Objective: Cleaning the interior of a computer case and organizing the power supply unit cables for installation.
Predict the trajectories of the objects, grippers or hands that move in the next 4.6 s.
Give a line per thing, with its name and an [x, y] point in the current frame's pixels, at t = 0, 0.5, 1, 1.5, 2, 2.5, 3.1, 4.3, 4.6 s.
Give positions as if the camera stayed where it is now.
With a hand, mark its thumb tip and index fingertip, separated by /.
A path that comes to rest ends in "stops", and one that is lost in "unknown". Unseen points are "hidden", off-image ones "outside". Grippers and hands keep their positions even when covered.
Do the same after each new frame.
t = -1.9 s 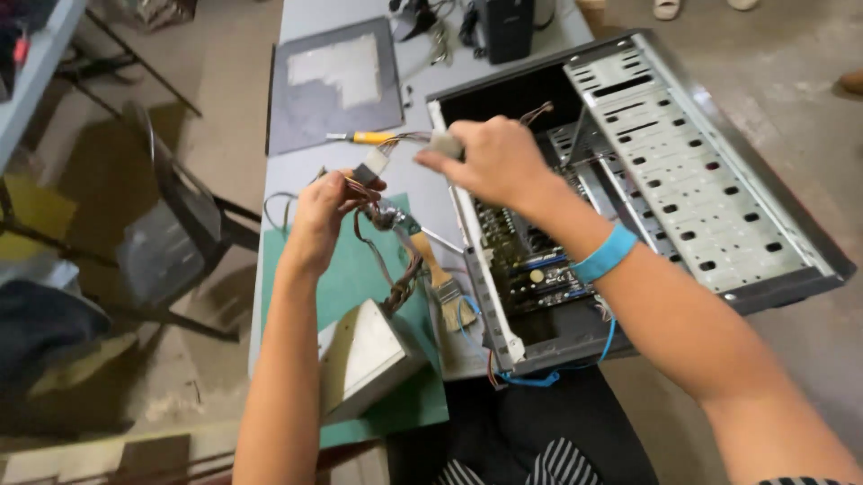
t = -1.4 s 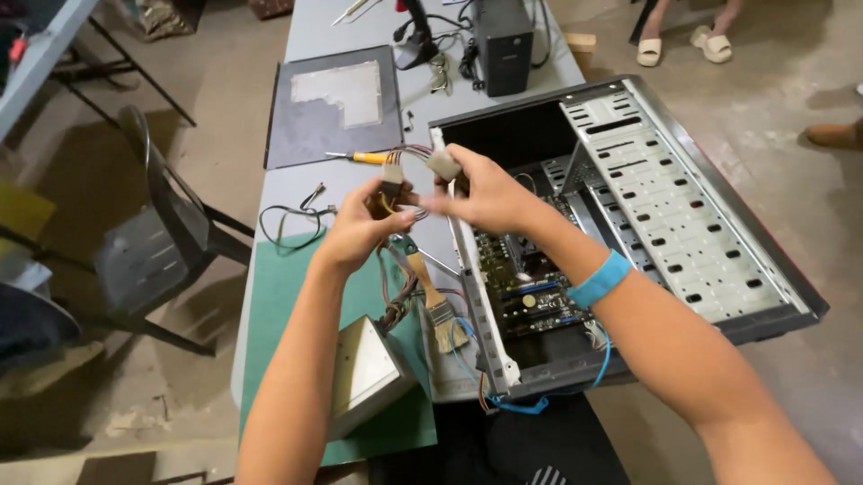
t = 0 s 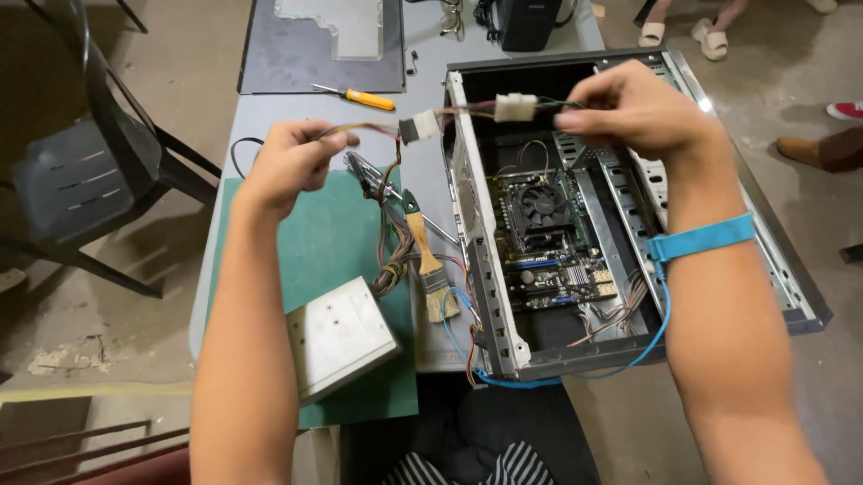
bundle of coloured power cables with white connectors: [452, 115] [476, 107] [449, 111] [428, 87] [407, 95] [403, 115] [395, 102] [407, 120] [412, 133]
left hand: [346, 141]/[356, 147] [374, 157]/[391, 129] [413, 131]/[403, 160] [393, 115]/[426, 131] [396, 105]/[413, 159] [366, 103]/[432, 155] [382, 112]/[404, 129] [431, 140]/[401, 102] [451, 128]/[442, 122]
right hand: [555, 124]/[571, 137] [597, 46]/[587, 75] [568, 71]/[538, 86] [523, 68]/[513, 84] [507, 99]/[505, 91] [466, 143]/[454, 103] [439, 141]/[450, 186] [454, 140]/[442, 131] [450, 150]/[444, 143]

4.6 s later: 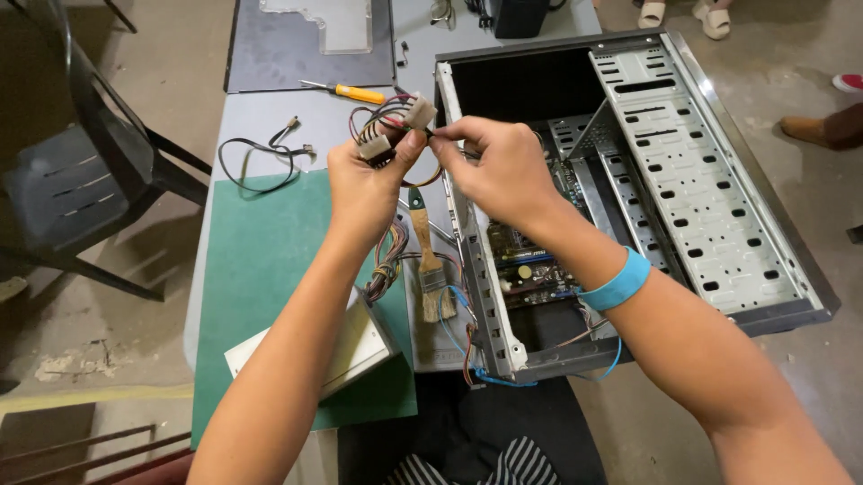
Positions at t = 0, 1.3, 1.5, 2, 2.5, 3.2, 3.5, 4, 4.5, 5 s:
bundle of coloured power cables with white connectors: [398, 128] [428, 133] [417, 126] [418, 128] [416, 119] [427, 112] [425, 114] [422, 114] [432, 127] [430, 124]
left hand: [438, 122]/[428, 115] [430, 164]/[425, 109] [417, 142]/[417, 108] [411, 147]/[427, 116] [418, 130]/[360, 66] [429, 149]/[428, 100] [417, 128]/[414, 125] [400, 123]/[407, 126] [423, 139]/[428, 135] [415, 130]/[423, 126]
right hand: [439, 144]/[433, 137] [448, 162]/[445, 147] [449, 151]/[432, 124] [456, 149]/[423, 140] [458, 157]/[442, 149] [469, 140]/[444, 128] [458, 148]/[433, 136] [471, 110]/[491, 94] [471, 100]/[464, 91] [494, 100]/[492, 85]

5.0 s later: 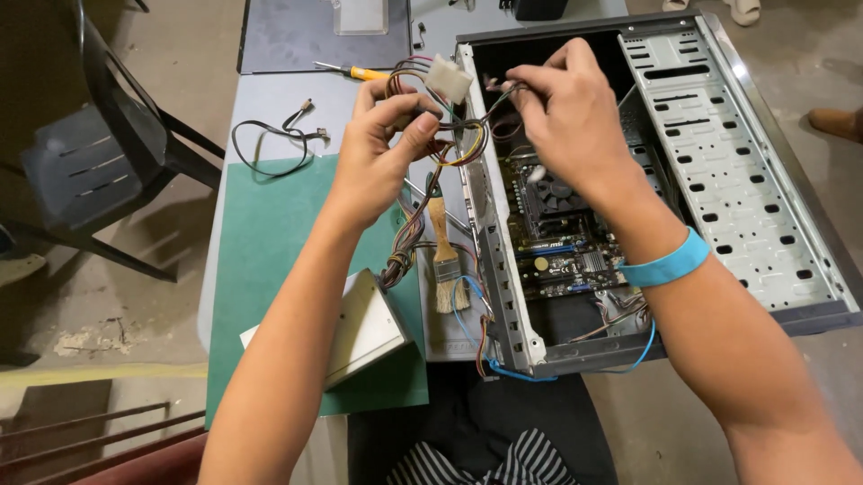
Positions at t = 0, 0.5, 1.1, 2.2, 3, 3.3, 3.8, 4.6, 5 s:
bundle of coloured power cables with white connectors: [446, 110] [452, 111] [448, 130] [393, 93] [403, 89] [418, 91] [453, 111] [374, 72] [387, 77]
left hand: [431, 117]/[439, 113] [441, 123]/[448, 118] [450, 137]/[450, 127] [381, 92]/[385, 92] [383, 91]/[388, 96] [394, 97]/[405, 99] [424, 120]/[429, 119] [332, 79]/[340, 78] [351, 86]/[361, 86]
right hand: [514, 86]/[511, 70] [484, 92]/[475, 91] [471, 128]/[451, 109] [462, 124]/[459, 131] [492, 104]/[528, 113] [519, 66]/[523, 102] [508, 86]/[487, 78] [524, 56]/[519, 64] [536, 54]/[530, 88]

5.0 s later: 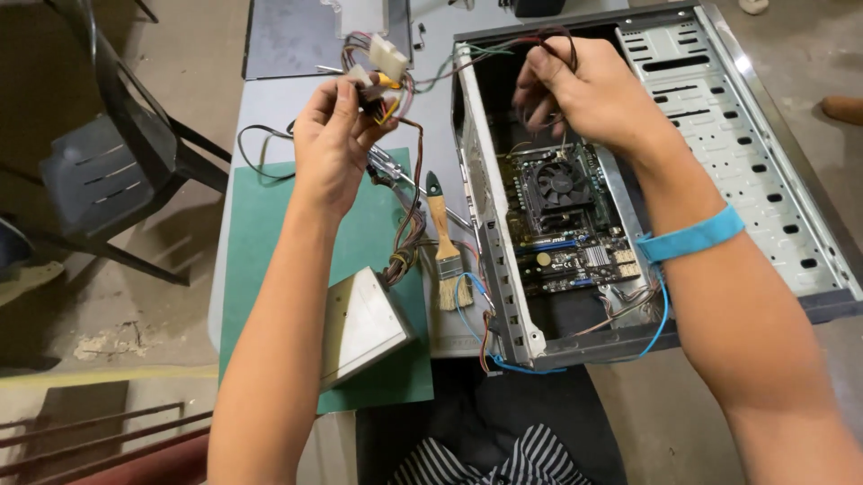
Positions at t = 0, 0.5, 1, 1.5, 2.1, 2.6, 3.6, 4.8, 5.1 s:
bundle of coloured power cables with white connectors: [384, 78] [459, 118] [469, 128] [459, 121] [444, 119] [425, 114] [466, 128] [444, 103] [444, 104]
left hand: [349, 88]/[359, 88] [422, 120]/[429, 117] [441, 125]/[442, 121] [425, 117]/[423, 114] [415, 114]/[414, 107] [403, 105]/[405, 97] [451, 140]/[449, 108] [421, 116]/[408, 72] [412, 113]/[409, 74]
right hand: [530, 52]/[526, 86] [498, 62]/[477, 91] [509, 67]/[458, 81] [481, 82]/[462, 105] [466, 117]/[458, 142] [465, 134]/[445, 120] [464, 110]/[465, 103] [463, 118]/[458, 74] [464, 113]/[473, 70]

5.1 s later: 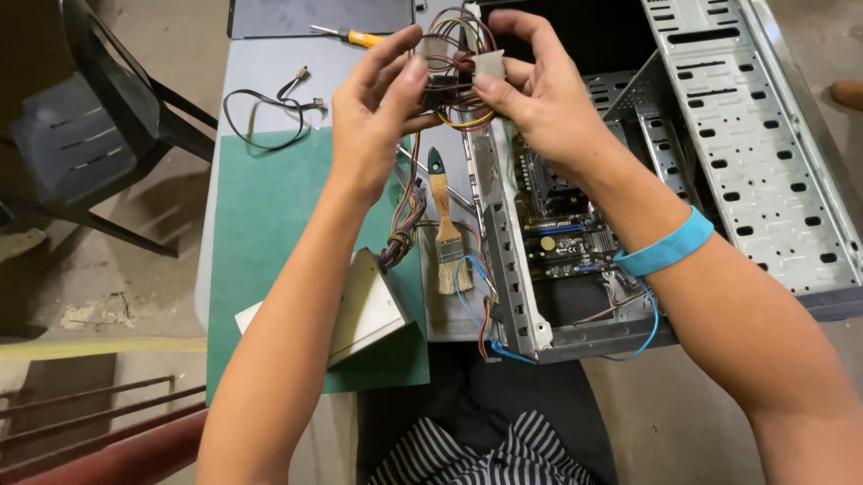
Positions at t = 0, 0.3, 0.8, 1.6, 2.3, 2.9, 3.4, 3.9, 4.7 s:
bundle of coloured power cables with white connectors: [456, 70] [430, 71] [428, 72] [479, 89] [483, 91] [467, 87] [464, 83] [471, 82] [471, 92]
left hand: [421, 79]/[417, 34] [397, 68]/[380, 41] [394, 70]/[382, 45] [449, 89]/[447, 64] [447, 87]/[441, 58] [434, 80]/[427, 50] [433, 79]/[426, 52] [443, 85]/[434, 56] [446, 87]/[433, 52]
right hand: [478, 81]/[490, 31] [465, 87]/[477, 59] [499, 65]/[477, 55] [471, 98]/[477, 69] [472, 102]/[474, 60] [502, 73]/[465, 37] [480, 85]/[480, 46] [482, 81]/[490, 45] [474, 94]/[461, 32]

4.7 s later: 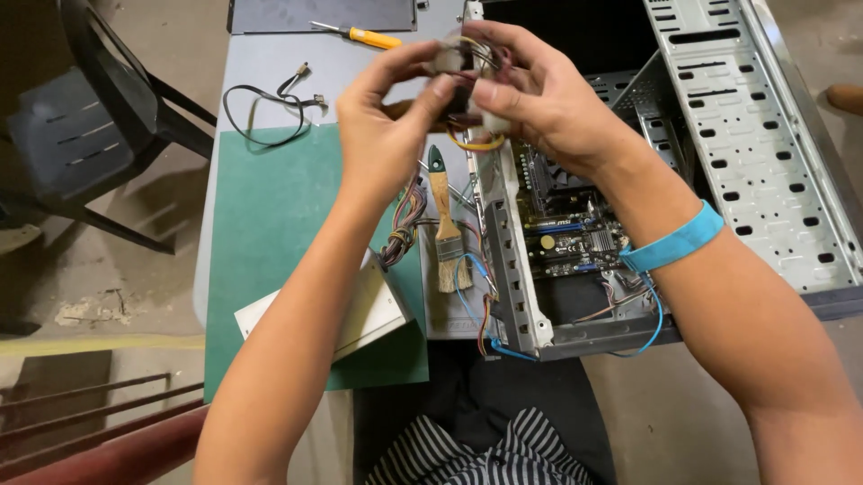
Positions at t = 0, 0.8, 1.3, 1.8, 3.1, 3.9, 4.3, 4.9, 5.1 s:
bundle of coloured power cables with white connectors: [475, 89] [512, 81] [502, 94] [525, 69] [525, 82] [518, 87] [527, 79] [535, 194] [565, 187]
wooden paintbrush with green tip: [446, 225] [446, 225] [446, 225] [446, 225] [451, 250] [421, 64] [367, 127] stops
grey metal power supply unit: [360, 309] [360, 309] [360, 309] [360, 309] [360, 309] [360, 309] [360, 309] [346, 329] [345, 320]
left hand: [449, 84]/[436, 48] [423, 235]/[370, 197] [414, 228]/[397, 196] [411, 200]/[403, 167] [450, 188]/[473, 211] [435, 85]/[434, 61] [411, 101]/[418, 98] [407, 258]/[398, 240] [418, 229]/[394, 223]
right hand: [478, 91]/[465, 29] [492, 54]/[494, 35] [483, 63]/[482, 35] [506, 36]/[518, 10] [511, 41]/[516, 10] [501, 50]/[508, 19] [510, 42]/[520, 15] [492, 177]/[505, 116] [530, 166]/[540, 113]

